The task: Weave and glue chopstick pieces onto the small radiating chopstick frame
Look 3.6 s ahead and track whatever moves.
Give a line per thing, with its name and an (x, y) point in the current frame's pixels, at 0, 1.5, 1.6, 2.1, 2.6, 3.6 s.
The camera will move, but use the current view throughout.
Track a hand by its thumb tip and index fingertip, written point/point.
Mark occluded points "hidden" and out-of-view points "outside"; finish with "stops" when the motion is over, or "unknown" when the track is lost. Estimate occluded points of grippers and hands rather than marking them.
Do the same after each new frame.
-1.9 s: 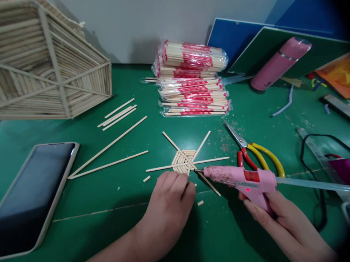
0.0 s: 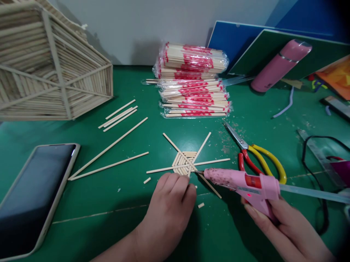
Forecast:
pink hot glue gun: (252, 186) (255, 183) (254, 182) (273, 162) (248, 176) (277, 159)
right hand: (250, 214)/(243, 201) (252, 212)/(248, 186) (252, 214)/(246, 189) (263, 191)/(267, 196) (249, 205)/(246, 200) (270, 185)/(270, 175)

